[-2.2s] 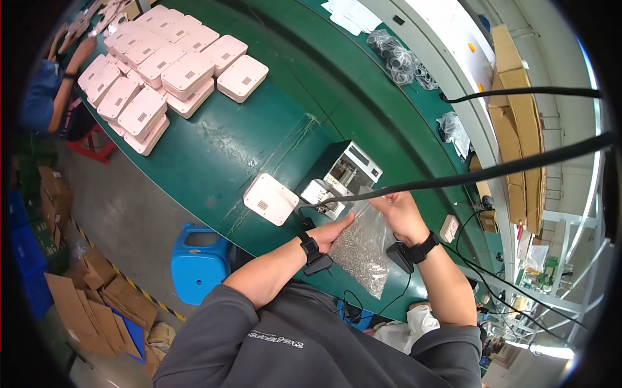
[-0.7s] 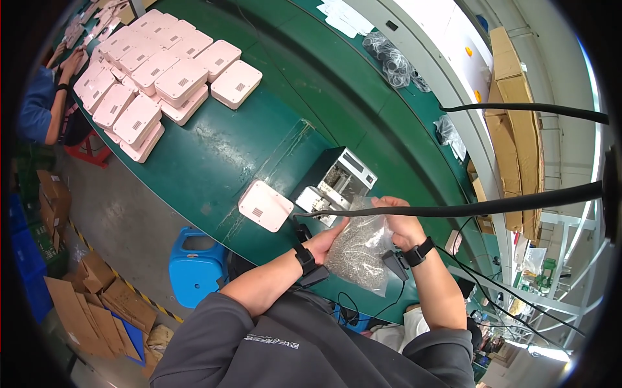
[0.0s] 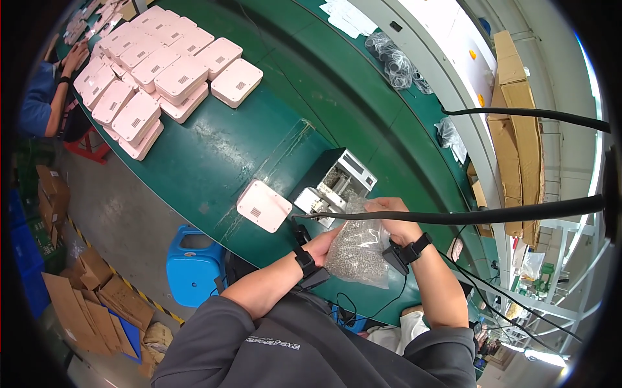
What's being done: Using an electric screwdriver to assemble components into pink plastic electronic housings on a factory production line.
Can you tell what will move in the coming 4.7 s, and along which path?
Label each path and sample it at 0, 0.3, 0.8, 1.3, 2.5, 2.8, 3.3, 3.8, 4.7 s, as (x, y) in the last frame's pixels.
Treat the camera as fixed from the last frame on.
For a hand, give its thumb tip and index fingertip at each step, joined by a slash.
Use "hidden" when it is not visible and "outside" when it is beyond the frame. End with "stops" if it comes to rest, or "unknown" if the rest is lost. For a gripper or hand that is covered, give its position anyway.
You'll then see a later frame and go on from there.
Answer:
clear plastic bag of screws: (359, 246) (358, 247) (358, 244) (357, 241) (351, 233) (350, 236) (360, 244) (359, 241) (356, 240)
right hand: (365, 204)/(365, 209) (368, 204)/(364, 207) (371, 201)/(366, 201) (367, 196)/(362, 196) (361, 189)/(356, 191) (362, 192)/(356, 194) (376, 204)/(372, 201) (375, 197)/(369, 198) (371, 203)/(366, 200)

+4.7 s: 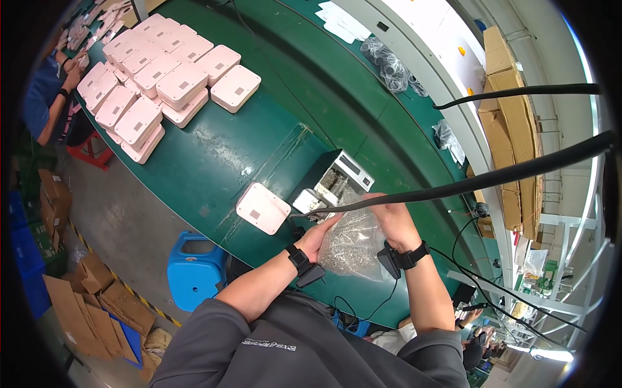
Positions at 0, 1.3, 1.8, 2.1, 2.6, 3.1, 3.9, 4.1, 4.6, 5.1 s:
clear plastic bag of screws: (354, 241) (385, 254) (483, 322) hidden hidden outside (490, 12) outside hidden hidden
black electric screwdriver: hidden (309, 249) (309, 249) (309, 249) (309, 249) (309, 249) (309, 249) (309, 249) (309, 249) (296, 231)
left hand: (339, 214)/(355, 220) (388, 247)/(387, 222) (484, 321)/(487, 258) (320, 352)/(326, 295) (75, 262)/(82, 251) (90, 252)/(95, 249) (128, 186)/(132, 185) (138, 205)/(141, 206) (204, 259)/(197, 254) (240, 255)/(243, 243)
right hand: (368, 203)/(363, 200) (418, 261)/(413, 263) (532, 327)/(522, 328) unknown

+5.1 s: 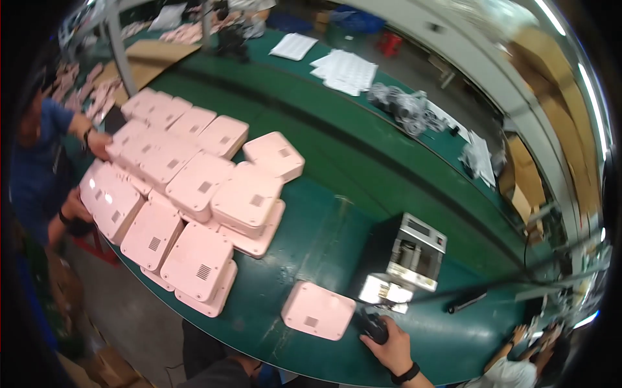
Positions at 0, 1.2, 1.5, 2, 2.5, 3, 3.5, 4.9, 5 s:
black electric screwdriver: (373, 325) (425, 342) (444, 370) (488, 316) (462, 315) (456, 321) (459, 317) (462, 311) (467, 312)
pink plastic housing: (319, 310) (319, 310) (328, 311) (357, 317) (353, 320) (356, 320) (355, 320) (366, 320) (366, 320)
left hand: (298, 356)/(299, 343) outside/(300, 382) (304, 342)/(326, 319) (335, 342)/(370, 317) (332, 341)/(362, 314) (337, 340)/(368, 314) (336, 342)/(366, 316) (344, 340)/(375, 315) (344, 340)/(375, 315)
right hand: (363, 340)/(382, 319) (406, 348)/(415, 339) (452, 370)/(453, 360) (501, 306)/(498, 300) (467, 302)/(465, 297) (458, 316)/(457, 310) (460, 309)/(461, 304) (465, 301)/(464, 298) (470, 300)/(468, 296)

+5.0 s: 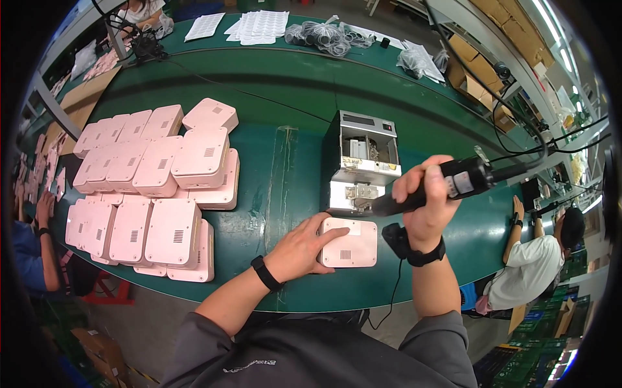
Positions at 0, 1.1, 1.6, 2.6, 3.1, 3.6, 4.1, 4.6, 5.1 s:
black electric screwdriver: (433, 187) (379, 201) (425, 179) (425, 237) (421, 184) (406, 251) (419, 230) (417, 224) (381, 271)
pink plastic housing: (347, 242) (343, 244) hidden hidden (336, 238) (335, 238) (334, 237) (331, 239) (328, 240)
right hand: (424, 167)/(422, 167) (352, 192)/(359, 182) (420, 161)/(419, 159) (418, 227)/(417, 219) (416, 167)/(414, 163) (403, 248)/(401, 233) (412, 219)/(409, 208) (416, 210)/(413, 200) (378, 278)/(378, 243)

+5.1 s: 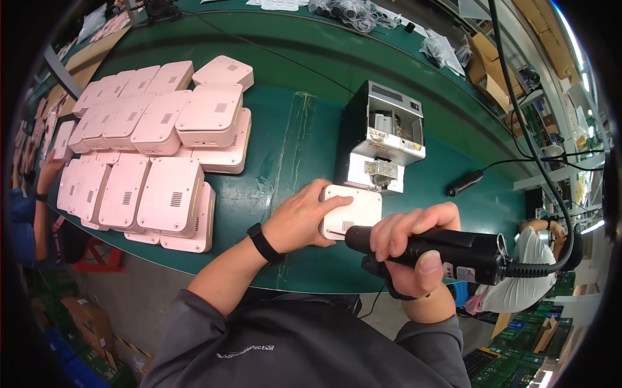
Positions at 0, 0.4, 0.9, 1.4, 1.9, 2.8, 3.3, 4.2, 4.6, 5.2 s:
black electric screwdriver: (428, 252) (399, 243) (491, 262) (467, 257) (472, 245) (469, 226) (468, 254) (481, 234) (472, 160) (454, 187)
pink plastic housing: (351, 213) (344, 212) (334, 262) (320, 135) (462, 96) stops
pink plastic housing: (210, 113) (210, 113) (210, 113) (210, 113) (210, 113) (210, 113) (210, 126) (350, 225) (352, 231) (340, 217)
pink plastic housing: (224, 73) (224, 73) (224, 73) (224, 73) (224, 73) (208, 74) stops
left hand: (330, 239)/(349, 200) (327, 239)/(347, 201) (312, 265)/(314, 223) (292, 152)/(310, 156) (290, 93)/(276, 80) (243, 67)/(234, 71) (222, 169)/(263, 97) (342, 267)/(361, 219) (330, 259)/(355, 217) (323, 246)/(339, 204)
right hand: (429, 259)/(422, 220) (381, 248)/(388, 217) (522, 259)/(502, 234) (479, 246)/(472, 238) (479, 234)/(474, 229) (482, 215)/(472, 213) (484, 239)/(473, 238) (489, 219)/(485, 212) (473, 136)/(466, 134) (451, 171)/(444, 165)

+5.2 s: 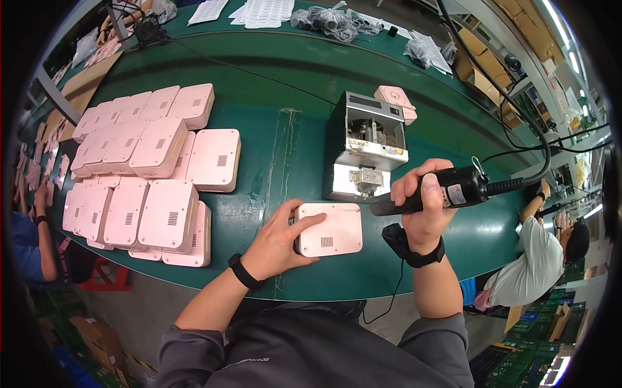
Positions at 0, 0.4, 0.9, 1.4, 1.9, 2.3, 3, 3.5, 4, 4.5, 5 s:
black electric screwdriver: (430, 192) (425, 189) (438, 162) (426, 182) (447, 173) (431, 185) (407, 186) (433, 169) (438, 228) (438, 242) (439, 237)
pink plastic housing: (328, 229) (330, 230) (349, 229) (350, 228) (354, 230) (363, 231) (362, 231) (338, 227) (338, 221) stops
left hand: (313, 257)/(323, 217) (314, 257)/(325, 217) (334, 255)/(349, 216) (334, 253)/(348, 215) (336, 256)/(351, 217) (345, 257)/(361, 217) (344, 255)/(359, 217) (320, 254)/(331, 213) (320, 248)/(330, 208) (321, 254)/(331, 215) (323, 250)/(335, 209)
right hand: (424, 176)/(419, 170) (419, 173)/(416, 172) (438, 144)/(432, 143) (422, 166)/(415, 164) (445, 150)/(437, 148) (431, 166)/(423, 161) (401, 171)/(396, 165) (435, 148)/(427, 146) (444, 217)/(435, 206) (442, 229)/(435, 218) (441, 226)/(434, 215)

